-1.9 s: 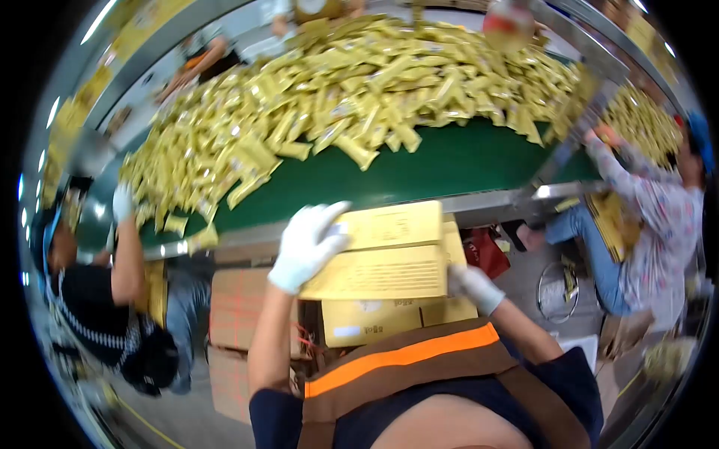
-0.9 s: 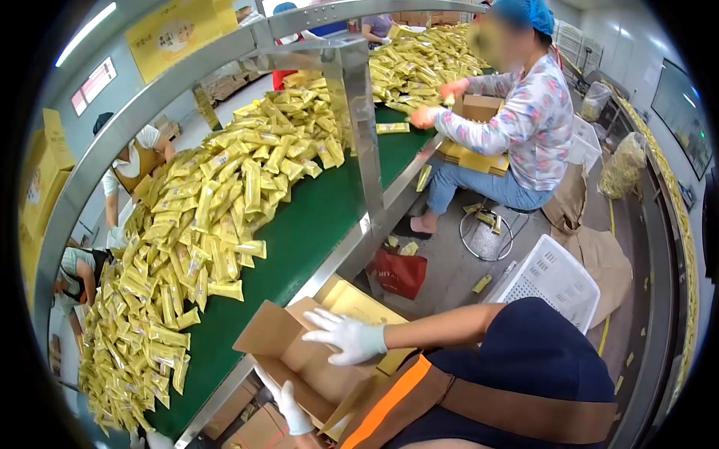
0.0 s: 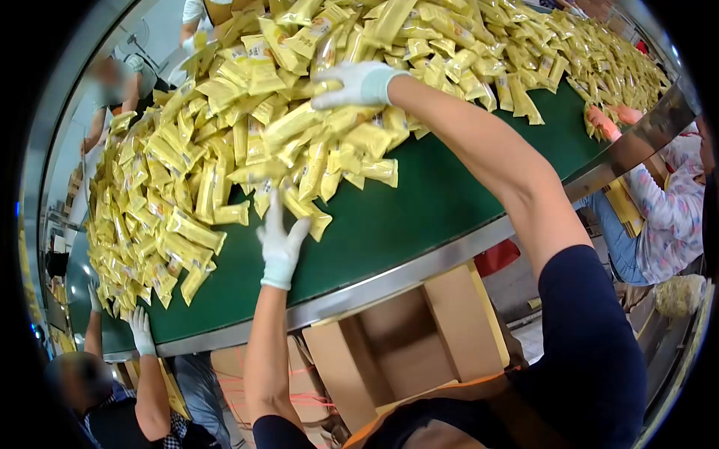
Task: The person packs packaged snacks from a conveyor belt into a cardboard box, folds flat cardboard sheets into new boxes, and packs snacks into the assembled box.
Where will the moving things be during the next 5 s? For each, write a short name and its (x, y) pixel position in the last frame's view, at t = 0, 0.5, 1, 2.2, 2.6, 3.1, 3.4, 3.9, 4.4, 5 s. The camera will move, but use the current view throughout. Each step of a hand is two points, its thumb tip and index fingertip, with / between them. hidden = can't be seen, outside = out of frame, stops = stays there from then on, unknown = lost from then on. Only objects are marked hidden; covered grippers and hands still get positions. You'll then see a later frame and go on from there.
bunch of yellow snack packets: hidden hidden hidden hidden (441, 178) (507, 151) (466, 130) (461, 177) (445, 201) (463, 194)
bunch of yellow snack packets: hidden hidden hidden (340, 251) (312, 248) (353, 196) (366, 206) (342, 230) (356, 243) (225, 265)
left hand: (312, 222)/(274, 190) (337, 250)/(300, 201) (326, 245)/(278, 213) (319, 254)/(343, 232) (308, 250)/(311, 228) (361, 224)/(341, 204) (361, 232)/(350, 203) (347, 247)/(328, 214) (356, 269)/(353, 217) (243, 271)/(212, 236)
right hand: (315, 103)/(321, 74) (418, 134)/(411, 107) (251, 212)/(228, 186) (397, 167)/(395, 152) (448, 198)/(444, 173) (510, 140)/(497, 144) (456, 140)/(471, 136) (471, 197)/(474, 174) (456, 226)/(453, 191) (468, 218)/(464, 169)

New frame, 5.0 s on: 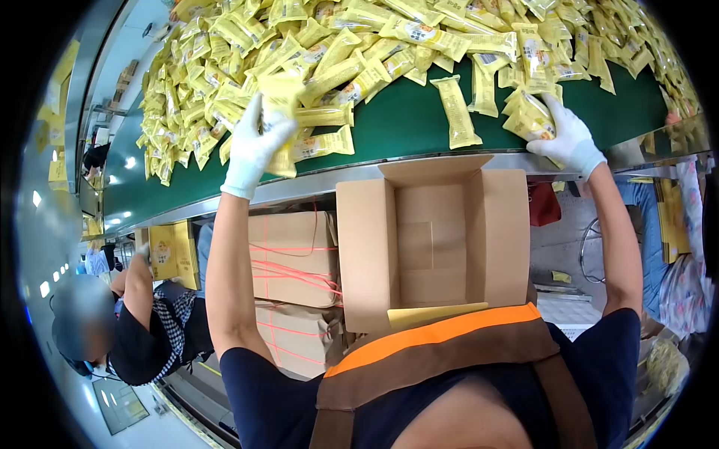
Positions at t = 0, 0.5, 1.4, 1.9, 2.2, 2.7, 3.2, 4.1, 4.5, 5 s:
bunch of yellow snack packets: (534, 121) (562, 60) (523, 130) (534, 113) (527, 124) (417, 269) (410, 290) (430, 269) stops
bunch of yellow snack packets: (279, 118) (329, 159) (329, 160) (366, 145) (368, 136) (321, 147) (438, 227) (427, 213) stops
bunch of yellow snack packets: hidden hidden hidden hidden hidden hidden hidden hidden (449, 75) (508, 94)
bunch of yellow snack packets: hidden hidden hidden hidden hidden hidden hidden hidden (377, 119) (397, 70)
left hand: (297, 123)/(272, 91) (335, 190)/(323, 141) (331, 191)/(323, 133) (355, 172)/(357, 113) (359, 166)/(363, 98) (350, 235)/(342, 128) (428, 250)/(452, 192) (418, 168)/(431, 129) (365, 127)/(375, 100) (394, 91)/(391, 61)
right hand: (532, 145)/(540, 99) (556, 54)/(553, 47) (531, 162)/(531, 108) (537, 148)/(542, 103) (527, 153)/(529, 96) (449, 282)/(414, 258) (425, 303)/(400, 286) (415, 34)/(416, 9) (455, 84)/(429, 56) (519, 110)/(516, 80)

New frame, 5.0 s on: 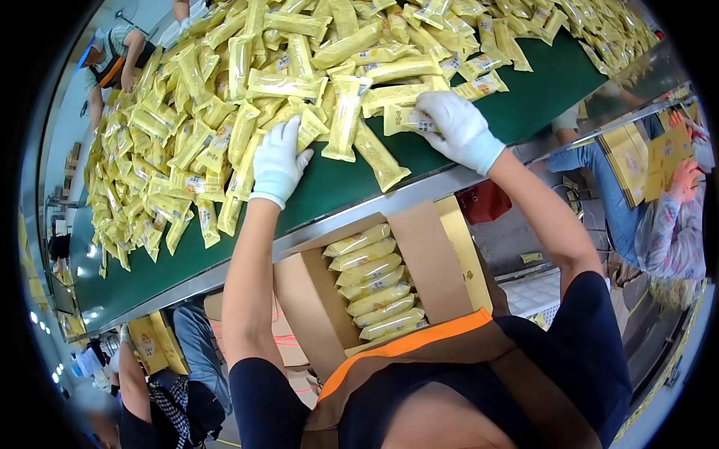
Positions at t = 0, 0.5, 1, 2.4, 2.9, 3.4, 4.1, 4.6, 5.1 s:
bunch of yellow snack packets: (413, 119) (425, 136) (444, 150) (416, 143) (375, 163) (455, 137) (421, 191) (375, 324) (385, 342)
bunch of yellow snack packets: (301, 127) (273, 187) (278, 192) (280, 172) (281, 179) (256, 197) (203, 242) (357, 294) (377, 270)
left hand: (303, 150)/(293, 120) (274, 208)/(266, 179) (279, 213)/(268, 183) (286, 197)/(265, 161) (291, 201)/(258, 160) (271, 222)/(237, 185) (186, 248)/(192, 216) (350, 339)/(337, 256) (384, 292)/(387, 249)
right hand: (429, 131)/(418, 101) (451, 143)/(441, 123) (453, 163)/(459, 141) (423, 174)/(401, 120) (396, 190)/(364, 152) (454, 173)/(453, 120) (434, 268)/(380, 201) (387, 344)/(361, 319) (402, 357)/(378, 342)

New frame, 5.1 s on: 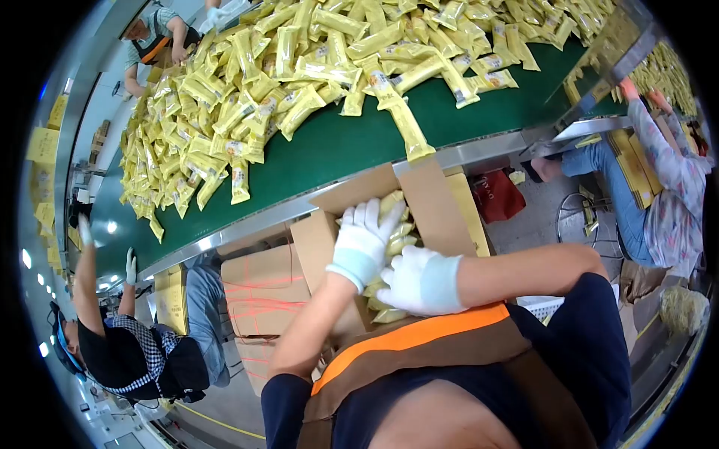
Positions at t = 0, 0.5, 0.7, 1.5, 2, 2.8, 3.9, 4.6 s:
yellow cardboard box: (382, 245) (382, 245) (382, 245) (382, 245) (382, 245) (382, 245) (382, 245) (340, 235)
bunch of yellow snack packets: (388, 297) (391, 268) (391, 268) (391, 268) (391, 268) (391, 268) hidden hidden
bunch of yellow snack packets: (388, 224) (372, 217) (372, 217) (372, 217) (372, 217) (372, 217) hidden hidden
bunch of yellow snack packets: hidden (381, 143) (406, 69) (411, 118) (395, 113) (407, 115) (378, 294) (328, 318)
bunch of yellow snack packets: hidden (306, 93) (304, 84) (318, 130) (295, 138) (301, 151) (358, 251) (333, 234)
left hand: (392, 248)/(397, 204) (298, 123)/(291, 96) (314, 119)/(296, 94) (308, 159)/(299, 127) (297, 165)/(284, 138) (301, 182)/(286, 144) (375, 248)/(378, 208) (260, 236)/(255, 217)
right hand: (401, 303)/(380, 286) (401, 146)/(387, 128) (422, 85)/(411, 74) (413, 127)/(423, 113) (409, 130)/(401, 102) (395, 104)/(390, 88) (416, 278)/(390, 268) (433, 256)/(413, 256)

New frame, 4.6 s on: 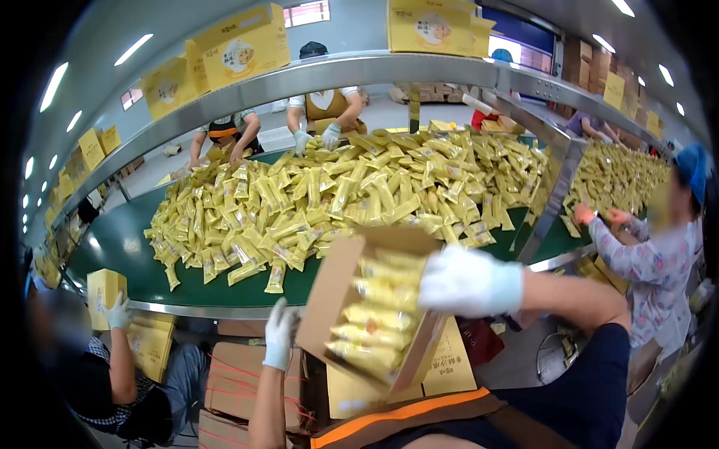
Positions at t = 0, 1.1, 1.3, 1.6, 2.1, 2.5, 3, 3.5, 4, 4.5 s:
yellow cardboard box: (410, 376) (384, 348) (395, 352) (411, 341) (405, 349) (415, 327) (409, 338) (397, 336) (385, 343) (395, 345)
left hand: (296, 314)/(293, 301) (343, 354)/(326, 341) (335, 347)/(327, 336) (331, 343)/(326, 327) (325, 342)/(323, 328) (307, 323)/(353, 293) (414, 348)/(416, 308) (333, 321)/(329, 307) (384, 325)/(376, 297) (370, 347)/(356, 320)
right hand: (438, 304)/(429, 298) (409, 295)/(398, 284) (450, 335)/(458, 324) (473, 316)/(488, 283) (452, 322)/(457, 314) (422, 344)/(432, 335) (443, 323)/(432, 312) (452, 336)/(438, 322) (392, 385)/(389, 371) (422, 358)/(420, 325)

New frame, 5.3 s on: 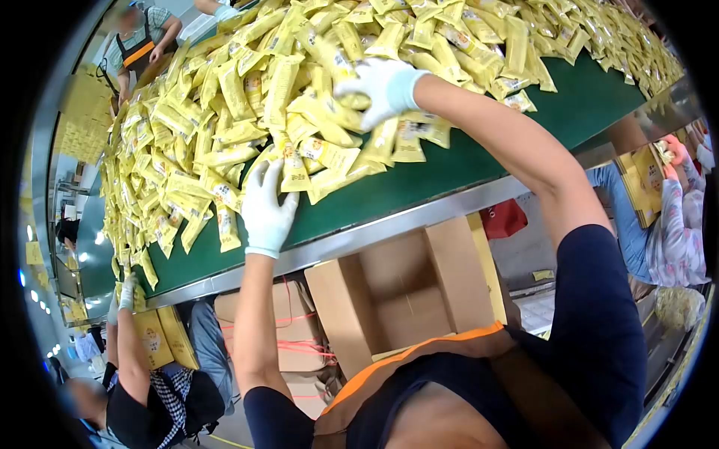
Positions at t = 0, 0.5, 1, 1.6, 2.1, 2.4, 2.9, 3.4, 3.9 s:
bunch of yellow snack packets: hidden (450, 131) (504, 91) (499, 118) (513, 136) (450, 125) (490, 164) (435, 49) (494, 142)
bunch of yellow snack packets: hidden (361, 171) (308, 192) (290, 199) (290, 201) (295, 202) (305, 209) (249, 210) (266, 210)
left hand: (289, 192)/(277, 162) (360, 189)/(361, 149) (317, 198)/(302, 167) (292, 201)/(270, 172) (296, 217)/(272, 188) (295, 216)/(279, 196) (309, 233)/(287, 202) (258, 212)/(242, 200) (281, 226)/(250, 200)
right hand: (371, 125)/(342, 93) (444, 143)/(451, 113) (499, 94)/(513, 89) (501, 124)/(509, 123) (505, 117)/(493, 121) (437, 112)/(461, 105) (484, 185)/(494, 142) (402, 42)/(415, 35) (488, 159)/(494, 114)

